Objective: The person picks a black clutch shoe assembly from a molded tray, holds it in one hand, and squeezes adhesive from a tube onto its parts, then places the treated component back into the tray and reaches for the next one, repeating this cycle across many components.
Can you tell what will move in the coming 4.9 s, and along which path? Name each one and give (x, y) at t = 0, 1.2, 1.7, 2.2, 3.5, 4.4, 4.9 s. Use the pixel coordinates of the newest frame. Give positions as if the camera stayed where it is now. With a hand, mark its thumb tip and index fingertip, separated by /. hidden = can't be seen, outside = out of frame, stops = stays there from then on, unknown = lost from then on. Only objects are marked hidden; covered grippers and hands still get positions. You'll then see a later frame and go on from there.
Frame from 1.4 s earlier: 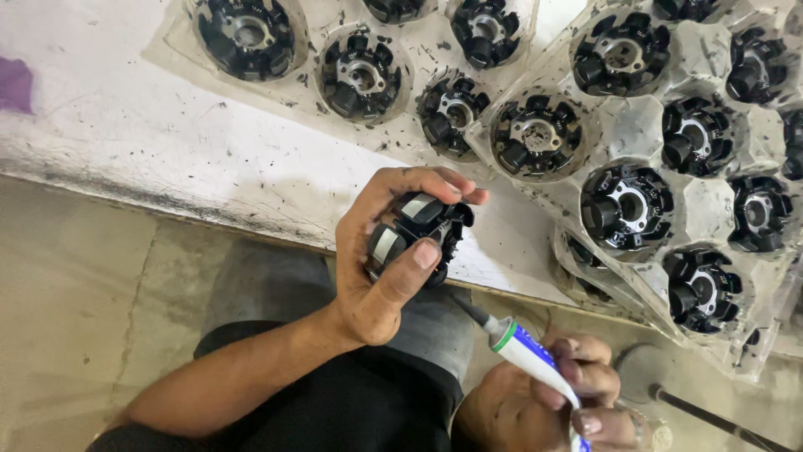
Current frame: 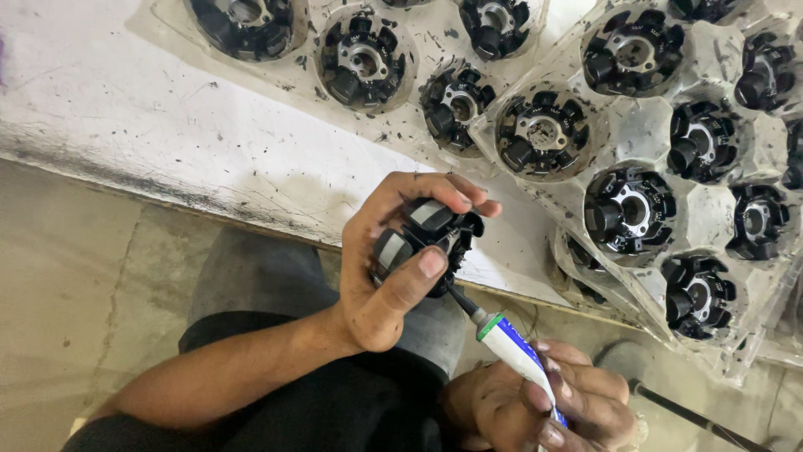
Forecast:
white and blue adhesive tube: (517, 354) hidden hidden hidden (517, 283) (788, 254) outside
black clutch shoe assembly: (424, 245) hidden outside stops
black clutch shoe assembly: hidden hidden hidden outside (364, 233) outside outside
clear molded tray, partly filled: (665, 169) (665, 169) (665, 169) (665, 169) (665, 169) (665, 169) (688, 137)

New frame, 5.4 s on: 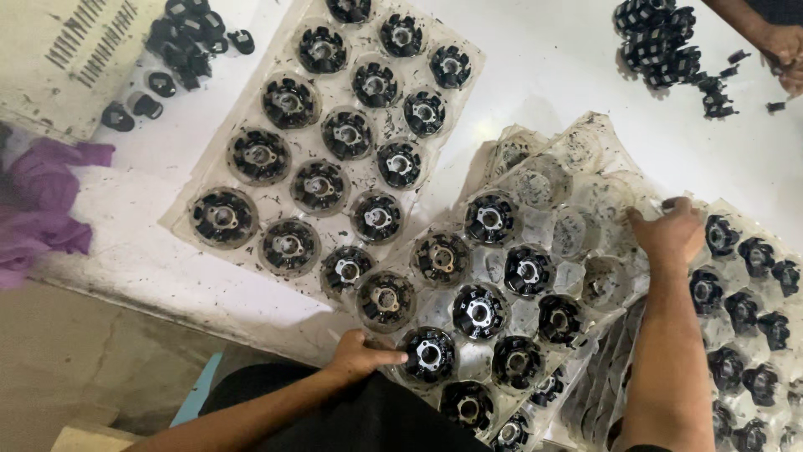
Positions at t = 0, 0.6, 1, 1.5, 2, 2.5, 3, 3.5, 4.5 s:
white and blue adhesive tube: (652, 210) (713, 66) outside (589, 151) (571, 398) (560, 409) outside outside outside
clear molded tray, partly filled: (524, 274) (508, 179) (376, 106) (348, 136) stops
black clutch shoe assembly: hidden (493, 257) (493, 257) (493, 257) (499, 265) (498, 305) (548, 341) (575, 392) (563, 378)
left hand: (400, 357)/(389, 349) (364, 298)/(351, 284) (295, 242)/(281, 235) (273, 303)/(266, 279) (466, 290)/(478, 270) (493, 320)/(479, 297) (503, 312)/(537, 293) (546, 408)/(570, 355) (540, 387)/(558, 344)
right hand: (630, 213)/(668, 207) (691, 90)/(722, 69) outside (598, 127)/(575, 137) (567, 385)/(574, 372) (563, 409)/(578, 414) outside outside outside

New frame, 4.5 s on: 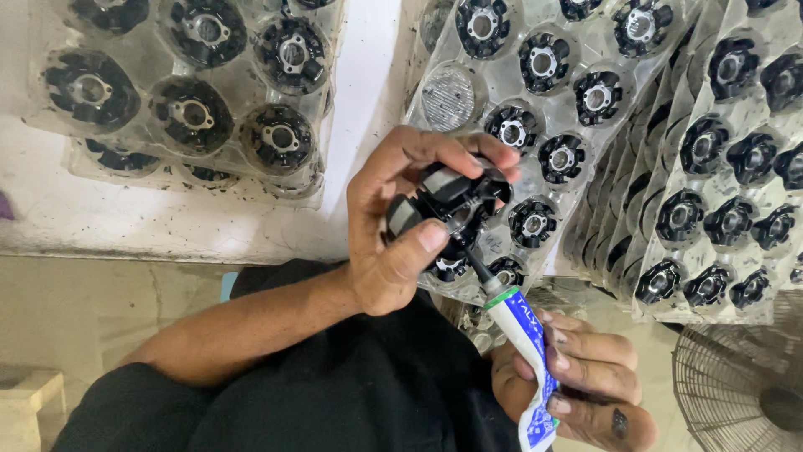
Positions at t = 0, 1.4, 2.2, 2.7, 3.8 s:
white and blue adhesive tube: (527, 345) (522, 318) (530, 314) (633, 304) (516, 184)
black clutch shoe assembly: (449, 211) (451, 203) (456, 203) (441, 105) (418, 168)
left hand: (440, 229)/(466, 172) (402, 164)/(454, 160) (413, 155)/(461, 163) (421, 69)/(432, 76) (163, 146)/(137, 152)
right hand: (526, 336)/(577, 385) (523, 317)/(559, 354) (528, 301)/(571, 341) (645, 313)/(664, 298) (530, 171)/(533, 158)

